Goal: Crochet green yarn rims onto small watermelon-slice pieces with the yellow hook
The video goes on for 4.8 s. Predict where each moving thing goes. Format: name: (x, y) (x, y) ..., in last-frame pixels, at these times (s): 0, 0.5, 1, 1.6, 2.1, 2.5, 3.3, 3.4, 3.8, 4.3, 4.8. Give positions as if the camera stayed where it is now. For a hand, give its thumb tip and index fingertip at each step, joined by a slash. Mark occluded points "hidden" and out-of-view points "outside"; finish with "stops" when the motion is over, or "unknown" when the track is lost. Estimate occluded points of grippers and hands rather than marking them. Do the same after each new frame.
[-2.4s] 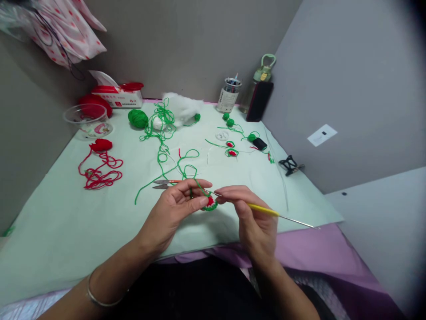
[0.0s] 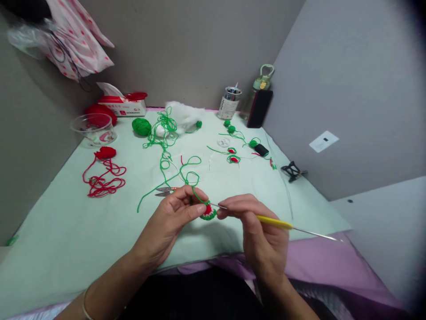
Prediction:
yellow crochet hook: (272, 221) (271, 221) (263, 229) (258, 210) (228, 251) (247, 232) (229, 251) (256, 222) (241, 239) (256, 212) (253, 211)
crocheted watermelon slice: (208, 212) (208, 214) (210, 216) (211, 216) (207, 218) (211, 215) (207, 220) (207, 218) (211, 223) stops
left hand: (211, 204)/(208, 201) (211, 203)/(209, 203) (213, 206)/(213, 189) (212, 206)/(211, 184) (213, 200)/(210, 183) (215, 203)/(209, 180) (213, 200)/(214, 186) (214, 203)/(216, 191) (216, 204)/(213, 185) (215, 207)/(213, 186) (217, 212)/(211, 180)
right hand: (243, 211)/(227, 210) (240, 211)/(225, 210) (233, 217)/(217, 214) (239, 206)/(226, 208) (214, 217)/(205, 207) (218, 212)/(209, 205) (215, 217)/(206, 207) (227, 210)/(220, 202) (215, 213)/(208, 202) (229, 206)/(221, 203) (227, 204)/(220, 203)

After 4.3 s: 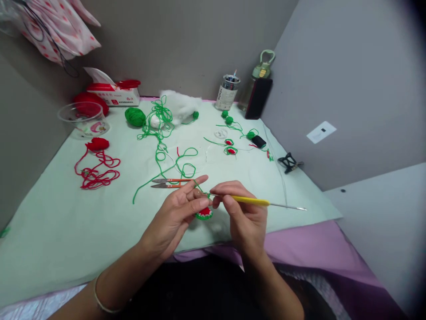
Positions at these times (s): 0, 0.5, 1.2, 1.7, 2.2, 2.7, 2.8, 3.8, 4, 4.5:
yellow crochet hook: (252, 201) (249, 199) (261, 193) (262, 196) (258, 209) (263, 194) (268, 197) (255, 191) stops
crocheted watermelon slice: (204, 212) (206, 211) (202, 212) (199, 216) (203, 213) (200, 217) (203, 220) (212, 204) (211, 200) (219, 204)
left hand: (211, 196)/(210, 177) (213, 201)/(207, 171) (212, 193)/(211, 172) (209, 196)/(212, 173) (214, 196)/(214, 173) (213, 200)/(217, 182) (216, 200)/(218, 180) (211, 190)/(200, 184) (210, 188)/(199, 184) (211, 186)/(203, 182)
right hand: (225, 195)/(217, 193) (223, 194)/(216, 192) (242, 189)/(235, 191) (240, 191)/(233, 194) (227, 197)/(220, 191) (243, 190)/(238, 191) (242, 191)/(237, 192) (231, 184)/(225, 183) stops

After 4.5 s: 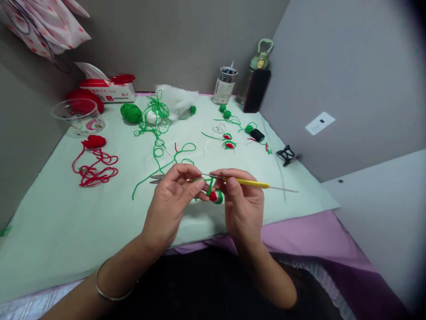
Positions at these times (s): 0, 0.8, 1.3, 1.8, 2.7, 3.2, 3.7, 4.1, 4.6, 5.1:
yellow crochet hook: (252, 183) (249, 186) (255, 212) (256, 190) (251, 220) (252, 202) (259, 194) (262, 193) (252, 184) (268, 153)
crocheted watermelon slice: (216, 196) (207, 187) (198, 199) (204, 197) (203, 191) (205, 197) (200, 201) (193, 202) (193, 207) (192, 204)
left hand: (207, 178)/(200, 175) (206, 178)/(221, 180) (210, 183)/(203, 161) (203, 180)/(205, 178) (198, 171)/(199, 167) (212, 179)/(215, 172) (213, 182)/(213, 171) (208, 184)/(211, 175) (208, 193)/(209, 186) (206, 190)/(210, 186)
right hand: (227, 176)/(222, 174) (224, 182)/(219, 177) (219, 192)/(213, 184) (229, 183)/(225, 179) (221, 189)/(218, 183) (223, 187)/(217, 182) (232, 185)/(229, 179) (234, 186)/(229, 183) (230, 186)/(224, 188) (247, 156)/(235, 152)

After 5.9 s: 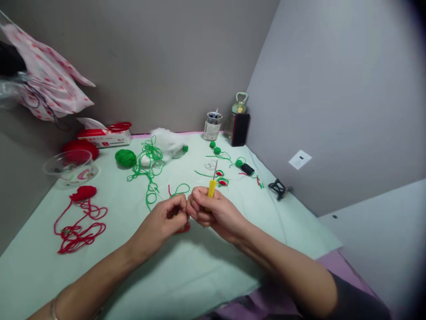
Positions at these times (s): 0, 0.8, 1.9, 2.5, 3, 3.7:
yellow crochet hook: (212, 188) (214, 164) (198, 186) (201, 172) (213, 167) (221, 162)
crocheted watermelon slice: hidden (173, 198) (189, 201) (183, 204) (185, 203) (206, 172)
left hand: (190, 214)/(185, 220) (170, 180)/(180, 176) (180, 183)/(174, 184) (176, 179)/(176, 181) (178, 183)/(177, 184) (174, 217)/(186, 214)
right hand: (191, 191)/(199, 209) (205, 158)/(194, 164) (180, 190)/(181, 188) (209, 171)/(196, 189) (201, 176)/(202, 187) (209, 160)/(209, 158)

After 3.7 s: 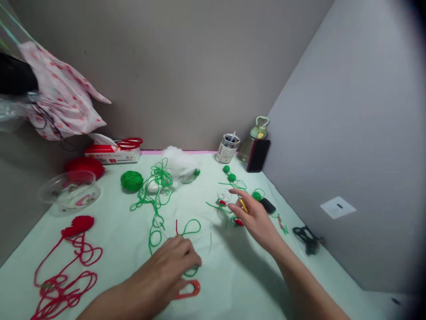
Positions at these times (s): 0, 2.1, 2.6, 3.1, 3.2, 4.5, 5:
yellow crochet hook: (243, 205) hidden hidden (212, 299) (209, 299) outside (236, 200)
loose green yarn: (160, 231) (160, 231) (160, 231) (160, 231) (160, 231) (163, 285) (137, 269)
left hand: (180, 276)/(196, 273) (157, 219)/(164, 218) (122, 244)/(132, 235) (111, 229)/(115, 223) (113, 232)/(116, 227) (165, 277)/(164, 289) (117, 257)/(108, 266)

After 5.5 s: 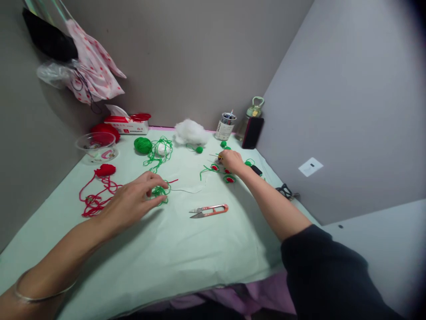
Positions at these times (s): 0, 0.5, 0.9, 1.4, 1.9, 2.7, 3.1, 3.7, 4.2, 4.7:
yellow crochet hook: (220, 157) (219, 159) (220, 160) (206, 185) (211, 185) (220, 185) stops
orange thread snips: (209, 211) (209, 211) (209, 211) (209, 211) (209, 211) (209, 211) (209, 211) (209, 211) (206, 213) (199, 204)
thin wire strand: hidden hidden (207, 166) (192, 192) (194, 190) (191, 196) (190, 199) (188, 199) (190, 194) (184, 193)
left hand: (167, 196)/(168, 191) (178, 197)/(180, 188) (191, 186)/(190, 182) (193, 190)/(189, 194) (189, 189)/(184, 189) (192, 196)/(191, 193) (194, 199)/(192, 198) (193, 199)/(190, 198) (187, 192)/(182, 191) (183, 190)/(177, 189)
right hand: (217, 162)/(219, 157) (215, 161)/(217, 156) (205, 165)/(208, 169) (192, 192)/(195, 199) (204, 185)/(202, 188) (189, 202)/(184, 194) (186, 207)/(182, 198) (184, 204)/(181, 198) (210, 215)/(205, 203) (203, 212)/(199, 206)

